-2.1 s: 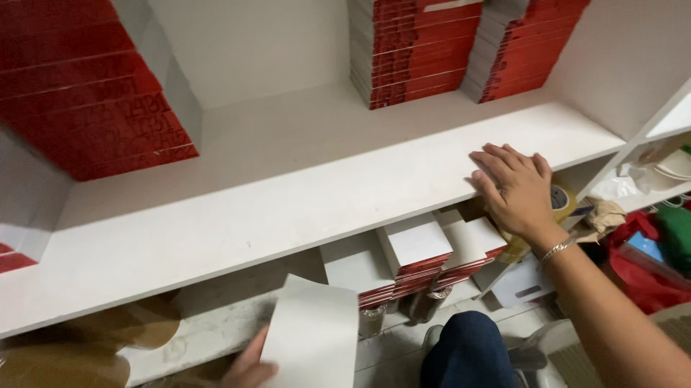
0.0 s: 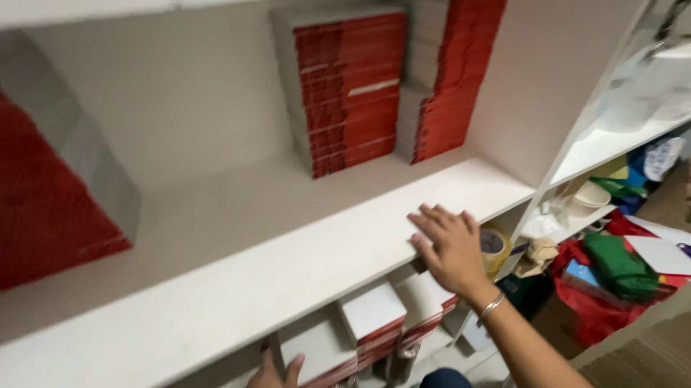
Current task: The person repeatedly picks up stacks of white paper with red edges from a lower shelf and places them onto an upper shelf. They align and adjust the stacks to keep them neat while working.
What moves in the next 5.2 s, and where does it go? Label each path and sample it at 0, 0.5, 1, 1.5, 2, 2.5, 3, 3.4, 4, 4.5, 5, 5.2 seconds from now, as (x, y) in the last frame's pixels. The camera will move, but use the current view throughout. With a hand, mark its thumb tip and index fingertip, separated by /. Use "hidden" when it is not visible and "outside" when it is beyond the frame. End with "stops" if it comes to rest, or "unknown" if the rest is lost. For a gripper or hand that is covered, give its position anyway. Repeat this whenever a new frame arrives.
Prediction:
white paper pad with red edge: hidden hidden hidden hidden outside (405, 49) (369, 195) (378, 193) (328, 233) (357, 199) (342, 205) (333, 205)
white paper pad with red edge: hidden hidden hidden hidden hidden hidden (466, 9) (394, 61) (346, 218) (358, 207) (343, 214) (335, 218)
right hand: (414, 241)/(410, 220) (418, 212)/(418, 216) (420, 206)/(418, 208) (424, 205)/(422, 207) (431, 192)/(431, 179) (471, 16)/outside outside/(475, 3) (418, 99)/(425, 104) (369, 228)/(357, 203) (376, 210)/(381, 199) (372, 201)/(379, 188) (362, 214)/(373, 192)

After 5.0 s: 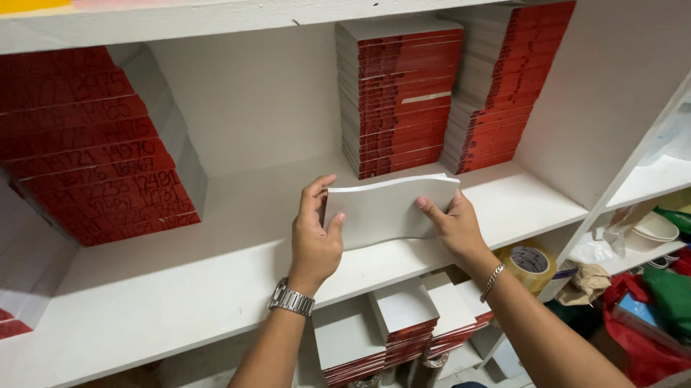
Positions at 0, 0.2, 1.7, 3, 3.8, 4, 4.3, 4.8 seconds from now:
white paper pad with red edge: (389, 205) (381, 204) (368, 383) (355, 340) (357, 341) (359, 341) (359, 343) hidden
white paper pad with red edge: (389, 213) (381, 217) (367, 380) (352, 332) (353, 333) (355, 333) (356, 336) hidden
left hand: (340, 222)/(330, 181) (343, 230)/(322, 184) outside (332, 332)/(319, 333) (333, 334)/(325, 347) (334, 335)/(323, 334) (333, 334)/(328, 345) (363, 334)/(367, 347)
right hand: (418, 205)/(425, 194) (406, 215)/(419, 196) (389, 352)/(374, 328) outside/(400, 367) outside/(395, 357) outside/(395, 357) outside/(396, 361) (459, 308)/(452, 298)

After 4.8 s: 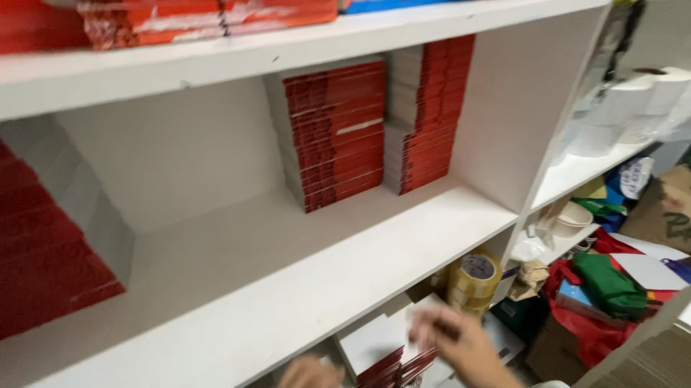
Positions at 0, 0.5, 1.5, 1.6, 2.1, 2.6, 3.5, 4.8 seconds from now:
white paper pad with red edge: hidden hidden hidden hidden (333, 219) (347, 228) outside outside
left hand: (326, 384)/outside (332, 253)/(343, 254) (331, 237)/(336, 222) (333, 230)/(336, 214) (302, 208)/(349, 213) (340, 242)/(341, 240) outside outside
right hand: (417, 335)/(409, 325) (439, 125)/(447, 87) (435, 64)/(437, 62) (429, 77)/(428, 72) (365, 229)/(343, 225) (371, 249)/(369, 235) outside outside

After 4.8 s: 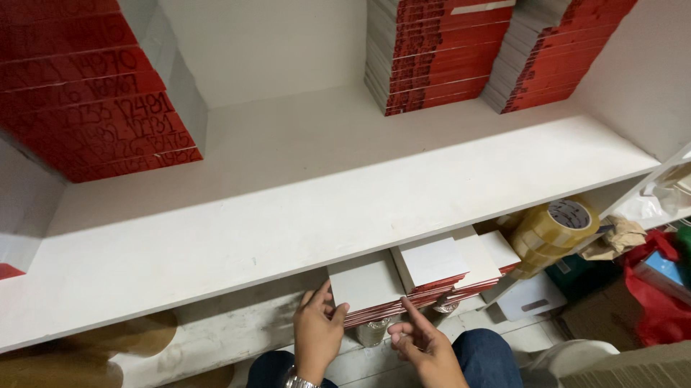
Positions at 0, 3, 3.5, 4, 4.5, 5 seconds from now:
white paper pad with red edge: (366, 282) hidden hidden (390, 292) hidden hidden
white paper pad with red edge: hidden hidden outside (448, 86) (400, 285) (343, 326)
right hand: (397, 344)/(406, 304) outside outside (496, 116)/(478, 114) (470, 323)/(456, 298) (379, 348)/(369, 321)

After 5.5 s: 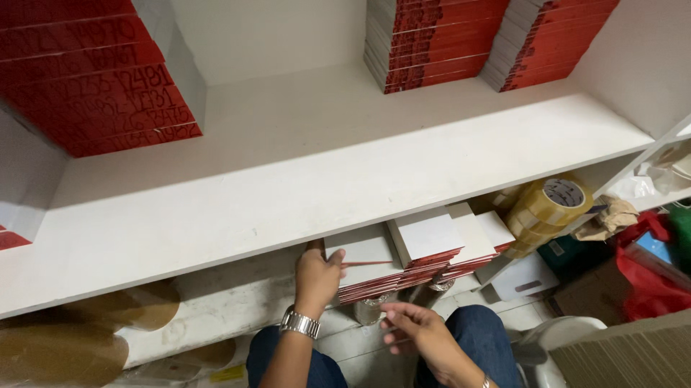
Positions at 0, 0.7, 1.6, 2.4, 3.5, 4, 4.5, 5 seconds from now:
white paper pad with red edge: hidden hidden hidden hidden outside outside outside (448, 151)
left hand: (343, 255)/(336, 274) (350, 277)/(324, 251) (397, 285)/(392, 258) (463, 132)/(464, 123) (457, 128)/(456, 117) (447, 124)/(450, 116) (479, 10)/(501, 17) (430, 145)/(418, 108)
right hand: (390, 318)/(379, 313) (400, 318)/(392, 312) (464, 268)/(456, 258) outside outside outside outside (536, 202)/(535, 166)

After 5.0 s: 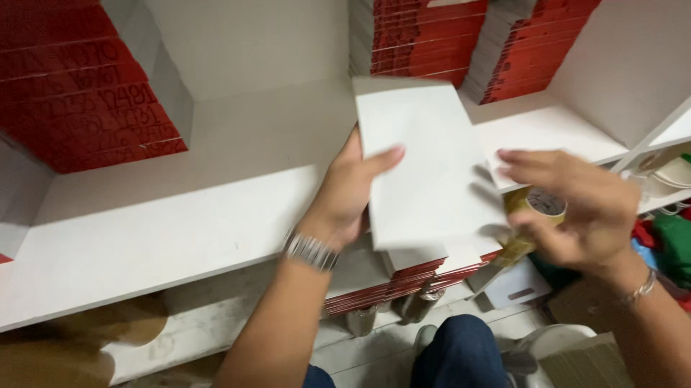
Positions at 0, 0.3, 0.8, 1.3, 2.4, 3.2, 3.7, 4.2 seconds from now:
white paper pad with red edge: (423, 164) (391, 291) (326, 300) (346, 270) (351, 270) (351, 276) (410, 238) (410, 238)
left hand: (403, 159)/(394, 123) (365, 287)/(364, 236) (303, 284)/(290, 270) (324, 256)/(314, 246) (326, 258)/(309, 251) (343, 272)/(322, 259) (388, 210)/(385, 205) unknown
right hand: (505, 214)/(504, 179) (467, 147)/(464, 124) (393, 191)/(394, 167) (393, 189)/(395, 168) (394, 189)/(395, 167) (397, 195)/(398, 159) outside outside

